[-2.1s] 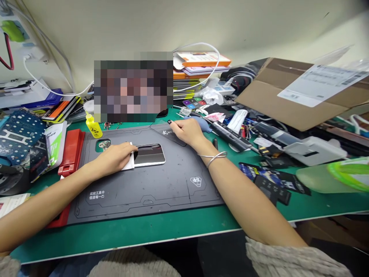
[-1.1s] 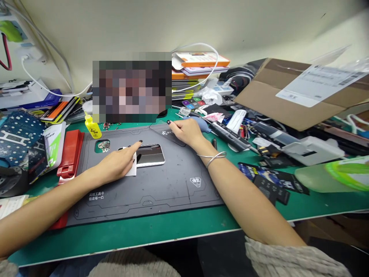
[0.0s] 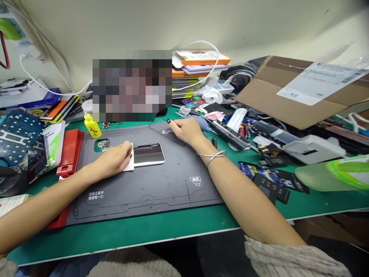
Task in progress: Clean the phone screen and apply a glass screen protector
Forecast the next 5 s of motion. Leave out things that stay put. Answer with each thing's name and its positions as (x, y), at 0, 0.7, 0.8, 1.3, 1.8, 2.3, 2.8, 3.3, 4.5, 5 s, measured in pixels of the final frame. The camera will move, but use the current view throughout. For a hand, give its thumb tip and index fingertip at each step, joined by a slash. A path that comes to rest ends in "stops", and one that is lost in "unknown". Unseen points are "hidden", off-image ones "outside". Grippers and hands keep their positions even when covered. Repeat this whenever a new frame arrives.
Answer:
left hand: (128, 157)/(128, 157) (125, 157)/(126, 157) (125, 156)/(126, 157) (125, 157)/(125, 157) (124, 157)/(125, 158) (124, 157)/(125, 158) (123, 158)/(125, 159) (123, 158)/(125, 160) (123, 158)/(126, 160) (117, 145)/(117, 144)

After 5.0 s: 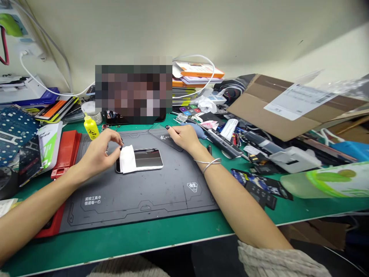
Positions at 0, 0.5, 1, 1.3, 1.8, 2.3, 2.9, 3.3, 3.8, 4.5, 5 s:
white cleaning wipe: (127, 159) (127, 159) (128, 159) (124, 166) (125, 156) (121, 160) (118, 157) (122, 157) (119, 165) (120, 167) (124, 160)
left hand: (117, 148)/(118, 147) (103, 141)/(106, 143) (106, 139)/(104, 135) (108, 139)/(106, 135) (108, 138)/(106, 133) (108, 138)/(106, 133) (107, 137)/(105, 132) (107, 138)/(105, 134) (108, 144)/(109, 141) (111, 145)/(109, 142) (112, 144)/(111, 143)
right hand: (167, 128)/(180, 137) (167, 126)/(176, 138) (126, 178)/(124, 170) (124, 181)/(124, 173) (122, 177)/(121, 167) (121, 179)/(119, 167) (117, 178)/(116, 168) (118, 178)/(119, 169) (120, 188)/(117, 175) (120, 186)/(120, 176) (121, 178)/(122, 171)

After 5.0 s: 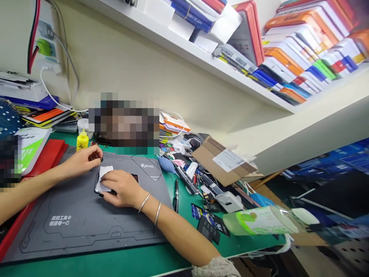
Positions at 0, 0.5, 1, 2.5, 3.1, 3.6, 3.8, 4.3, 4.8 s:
white cleaning wipe: (105, 179) (104, 188) (104, 187) (104, 183) (102, 186) (101, 184) (102, 186) (100, 187) (107, 179)
right hand: (99, 198)/(102, 191) (97, 204)/(103, 197) (101, 191)/(102, 191) (102, 186)/(102, 185) (101, 187)/(100, 187) (101, 187)/(99, 188) (101, 188)/(100, 189) (100, 189)/(100, 188) (104, 185)/(103, 185)

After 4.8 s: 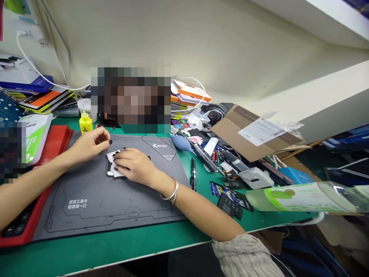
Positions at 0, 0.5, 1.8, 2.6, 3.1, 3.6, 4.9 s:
white cleaning wipe: (115, 163) (114, 169) (116, 168) (124, 163) (130, 160) (132, 166) (119, 163)
right hand: (113, 169)/(113, 169) (112, 178)/(112, 175) (116, 171)/(116, 172) (121, 165)/(124, 167) (128, 159)/(128, 163) (145, 162)/(141, 165) (110, 195)/(115, 169)

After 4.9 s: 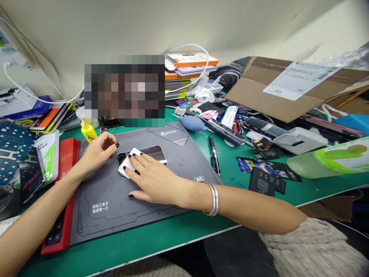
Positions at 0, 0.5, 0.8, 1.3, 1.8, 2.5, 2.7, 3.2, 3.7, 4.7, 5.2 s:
right hand: (128, 194)/(127, 168) (130, 196)/(131, 161) (129, 200)/(129, 163) (129, 205)/(128, 166) (129, 201)/(126, 165) (129, 191)/(126, 161) (130, 193)/(123, 165) (129, 194)/(126, 170) (127, 192)/(124, 167) (128, 192)/(121, 168) (128, 189)/(122, 169)

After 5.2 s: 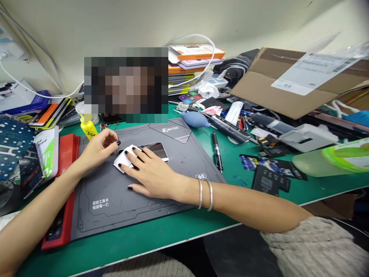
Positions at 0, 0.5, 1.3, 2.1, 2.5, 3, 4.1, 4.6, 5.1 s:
right hand: (128, 186)/(122, 165) (127, 185)/(125, 159) (128, 185)/(123, 162) (126, 193)/(121, 163) (126, 194)/(120, 164) (127, 196)/(120, 169) (127, 195)/(124, 164) (127, 198)/(121, 165) (127, 194)/(121, 163)

